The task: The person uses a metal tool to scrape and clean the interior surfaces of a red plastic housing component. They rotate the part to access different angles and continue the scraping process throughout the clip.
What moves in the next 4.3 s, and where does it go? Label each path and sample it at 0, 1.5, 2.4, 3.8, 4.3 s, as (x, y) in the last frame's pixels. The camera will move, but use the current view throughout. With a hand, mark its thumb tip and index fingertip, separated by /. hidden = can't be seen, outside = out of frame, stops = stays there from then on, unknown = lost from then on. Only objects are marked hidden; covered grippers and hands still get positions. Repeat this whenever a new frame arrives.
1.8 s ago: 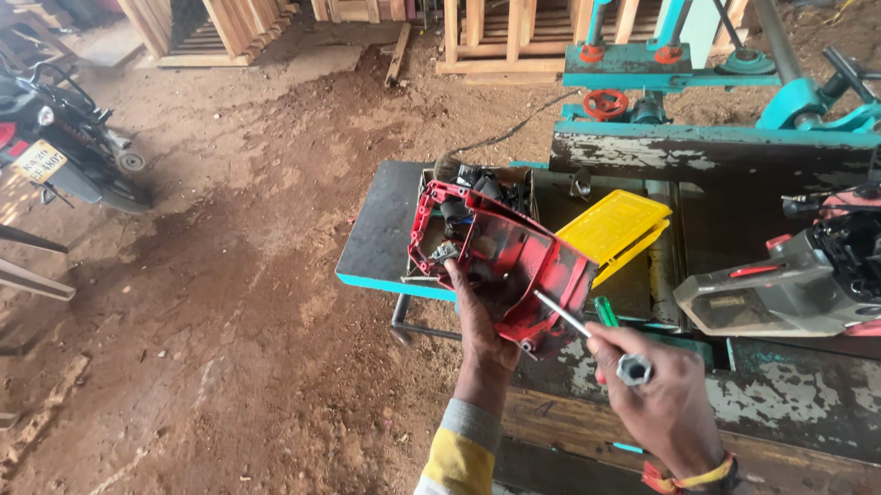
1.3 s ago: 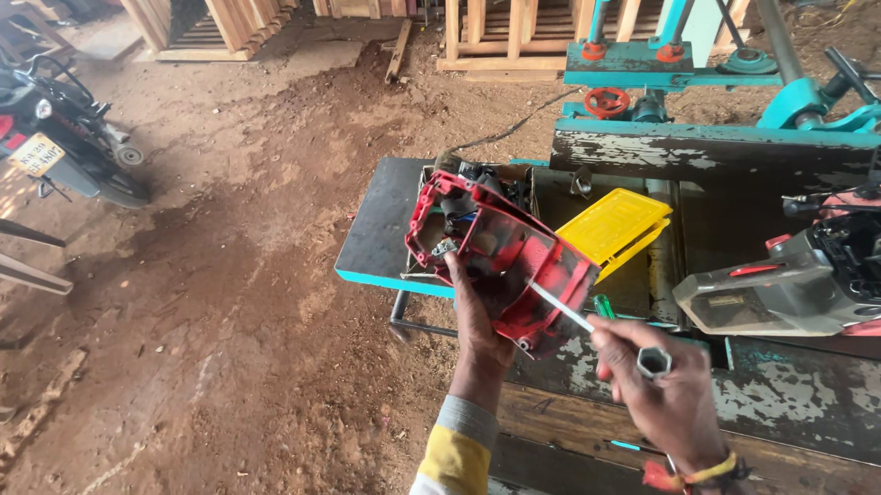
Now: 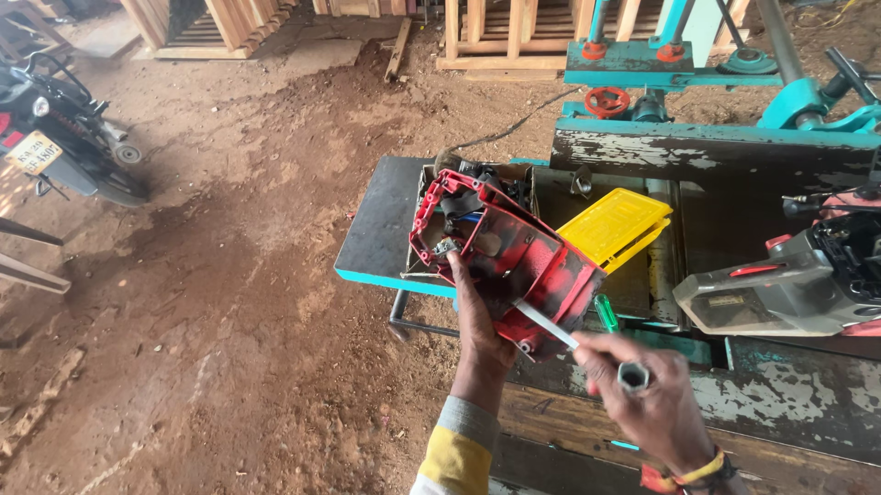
red plastic housing: (505, 263) (491, 263) (520, 250) (524, 258) (520, 258)
metal socket wrench screwdriver: (578, 345) (606, 339) (613, 317) (592, 349) (604, 325)
left hand: (448, 258)/(493, 243) (433, 265)/(464, 249) (483, 250)/(495, 248) (484, 258)/(496, 256) (481, 262)/(494, 261)
right hand: (589, 361)/(579, 348) (614, 352)/(608, 327) (613, 325)/(607, 305) (589, 357)/(580, 341) (610, 344)/(604, 321)

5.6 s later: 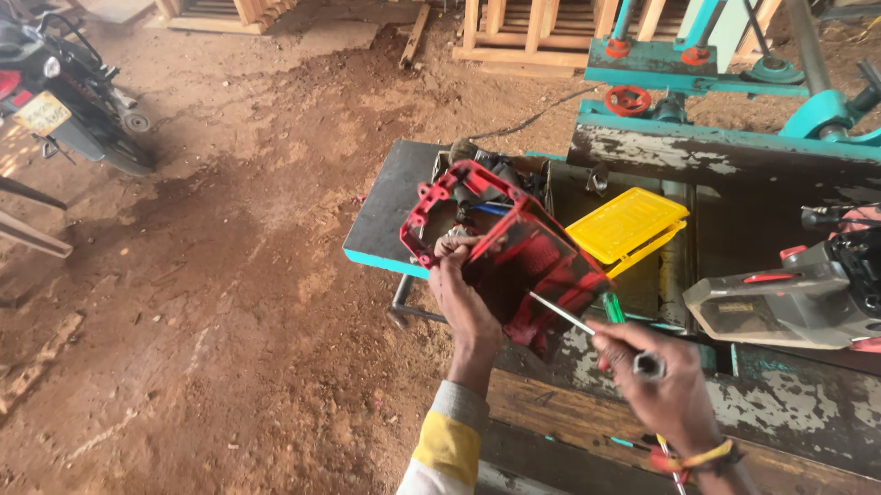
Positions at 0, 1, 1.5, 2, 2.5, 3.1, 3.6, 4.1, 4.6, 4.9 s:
red plastic housing: (505, 252) (501, 256) (502, 260) (505, 262) (507, 261) (506, 264) (511, 269) (500, 260) stops
metal socket wrench screwdriver: (592, 331) (585, 344) (586, 346) (581, 344) (584, 356) (589, 353) (580, 344) (561, 357) (571, 349) (572, 346)
left hand: (459, 253)/(482, 247) (448, 256)/(467, 245) (449, 259)/(470, 248) (455, 259)/(472, 247) (452, 258)/(470, 247) (452, 262)/(472, 251) (454, 248)/(470, 246) (438, 251)/(451, 241) stops
right hand: (602, 350)/(594, 334) (599, 359)/(584, 342) (599, 357)/(581, 340) (596, 357)/(581, 337) (596, 366)/(582, 349) (598, 362)/(590, 351) (592, 369)/(587, 341) (576, 372)/(571, 356) (580, 361)/(579, 341) (583, 362)/(581, 342)

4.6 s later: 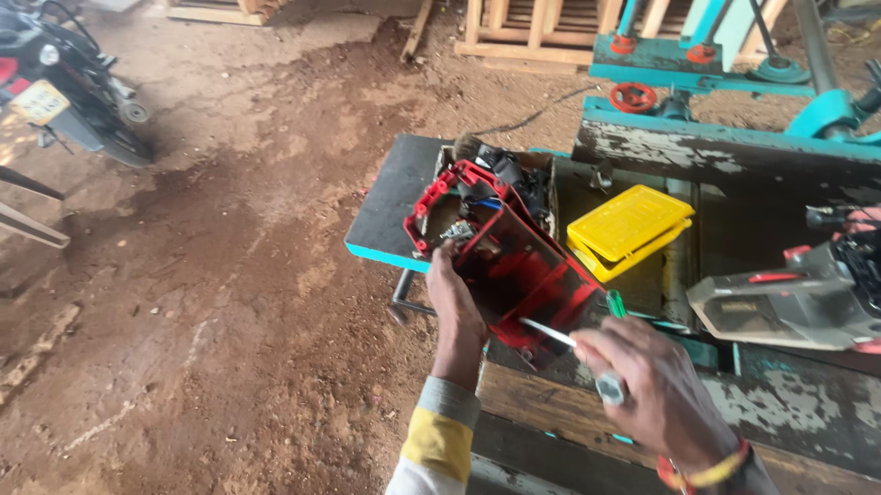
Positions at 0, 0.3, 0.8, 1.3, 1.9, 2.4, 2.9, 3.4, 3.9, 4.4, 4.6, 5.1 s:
red plastic housing: (504, 258) (499, 257) (501, 260) (499, 260) (497, 255) (490, 252) (486, 248) (489, 249) (494, 253) (492, 251) (491, 249) (485, 250)
metal socket wrench screwdriver: (573, 344) (574, 341) (556, 350) (570, 327) (554, 350) (567, 358) (585, 370) (571, 352) (577, 365) (582, 367) (576, 363) (579, 349)
left hand: (444, 248)/(456, 237) (440, 247)/(453, 239) (446, 237)/(463, 249) (446, 240)/(459, 248) (440, 241)/(457, 243) (421, 241)/(458, 242) stops
right hand: (583, 356)/(581, 336) (585, 356)/(583, 336) (571, 385)/(563, 345) (590, 363)/(573, 325) (572, 387)/(563, 347) (583, 369)/(566, 351) (602, 388)/(593, 365) (588, 375)/(582, 346) (588, 380)/(580, 353) (600, 384)/(583, 357) (592, 380)/(582, 355) (594, 367)/(590, 346)

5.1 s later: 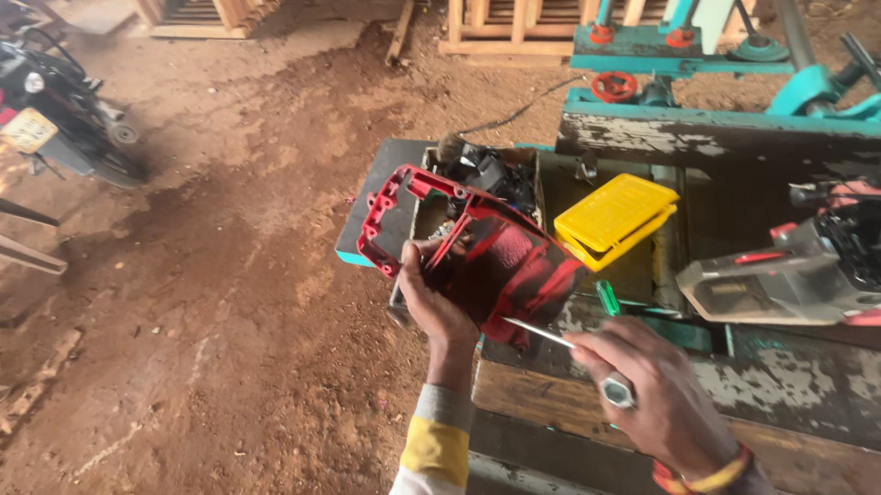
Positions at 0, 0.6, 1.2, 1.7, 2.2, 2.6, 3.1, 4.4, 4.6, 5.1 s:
red plastic housing: (471, 252) (471, 251) (470, 260) (470, 257) (463, 256) (462, 259) (465, 256) (453, 255) (463, 257) (460, 256)
metal socket wrench screwdriver: (569, 345) (557, 349) (556, 344) (547, 337) (548, 334) (546, 343) (543, 332) (549, 342) (551, 343) (544, 336)
left hand: (404, 251)/(442, 250) (413, 257)/(440, 251) (416, 268)/(446, 258) (415, 268)/(441, 256) (410, 266)/(437, 257) (412, 269)/(436, 260) (413, 269)/(435, 258) (407, 269)/(426, 258) (417, 267)/(430, 261) (429, 273)/(435, 252)
right hand: (584, 363)/(580, 342) (564, 362)/(563, 343) (562, 354)/(563, 344) (567, 369)/(563, 347) (556, 352)/(557, 340) (562, 374)/(554, 347) (555, 352)/(556, 344) (561, 360)/(555, 348) (559, 366)/(555, 352) (551, 343)/(548, 345)

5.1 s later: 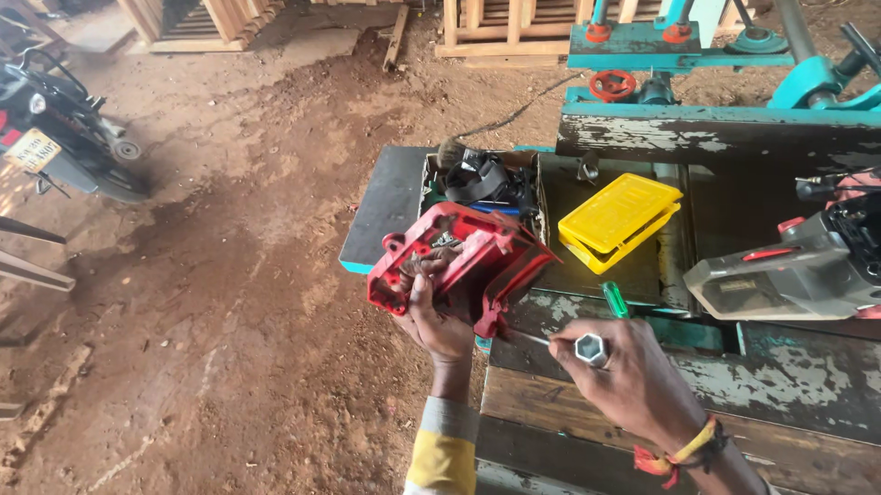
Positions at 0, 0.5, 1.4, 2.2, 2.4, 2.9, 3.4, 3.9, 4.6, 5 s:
red plastic housing: (463, 264) (455, 270) (498, 243) (455, 257) (463, 267) (464, 265) (465, 268) (462, 264) (465, 277) (464, 281)
metal socket wrench screwdriver: (549, 344) (555, 366) (583, 316) (549, 352) (557, 344) (556, 346) (553, 342) (549, 354) (549, 356) (556, 353)
left hand: (431, 282)/(437, 261) (406, 282)/(423, 265) (447, 262)/(480, 237) (416, 270)/(437, 253) (426, 271)/(438, 256) (422, 278)/(428, 258) (424, 281)/(425, 261) (420, 279)/(424, 261) (422, 290)/(429, 267) (423, 293)/(425, 274)
right hand: (556, 351)/(554, 353) (565, 367)/(556, 360) (563, 299)/(554, 294) (556, 362)/(546, 347) (558, 350)/(551, 339) (561, 354)/(556, 342) (555, 350)/(551, 344) (553, 363)/(549, 350) stops

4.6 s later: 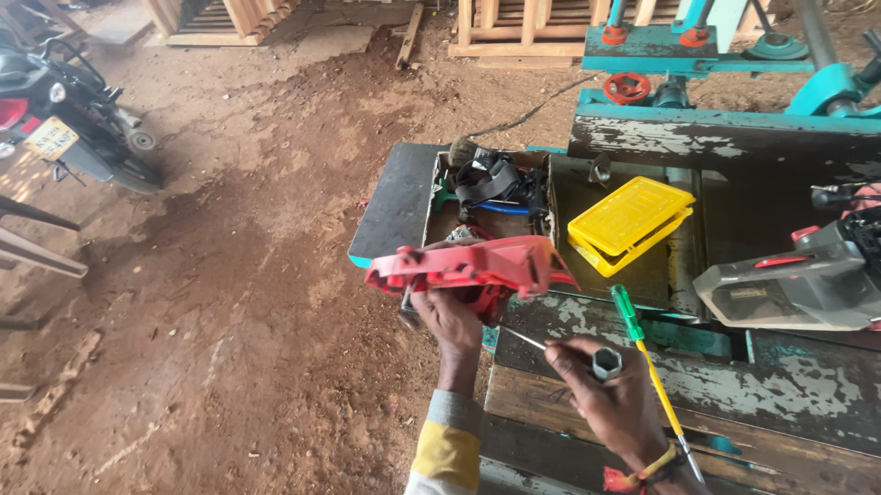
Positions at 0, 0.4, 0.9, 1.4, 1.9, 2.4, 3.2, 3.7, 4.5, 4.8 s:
red plastic housing: (471, 272) (470, 277) (466, 281) (461, 273) (466, 281) (460, 282) (464, 282) (454, 278) (427, 242) (415, 257)
metal socket wrench screwdriver: (553, 352) (561, 350) (545, 357) (549, 356) (549, 363) (551, 344) (539, 351) (534, 367) (552, 352) (560, 348)
left hand: (428, 285)/(435, 263) (429, 288)/(431, 269) (420, 300)/(429, 267) (422, 297)/(427, 269) (422, 295)/(433, 266) (440, 299)/(439, 259) (431, 313)/(437, 259) (409, 307)/(426, 261) (392, 261)/(406, 245) (382, 272)/(405, 256)
right hand: (557, 355)/(552, 352) (559, 353)/(552, 346) (550, 363)/(538, 359) (556, 363)/(544, 360) (547, 362)/(535, 360) (556, 346)/(540, 335) (547, 356)/(530, 344) (538, 371)/(526, 359) (560, 362)/(547, 349) (576, 361)/(558, 335)

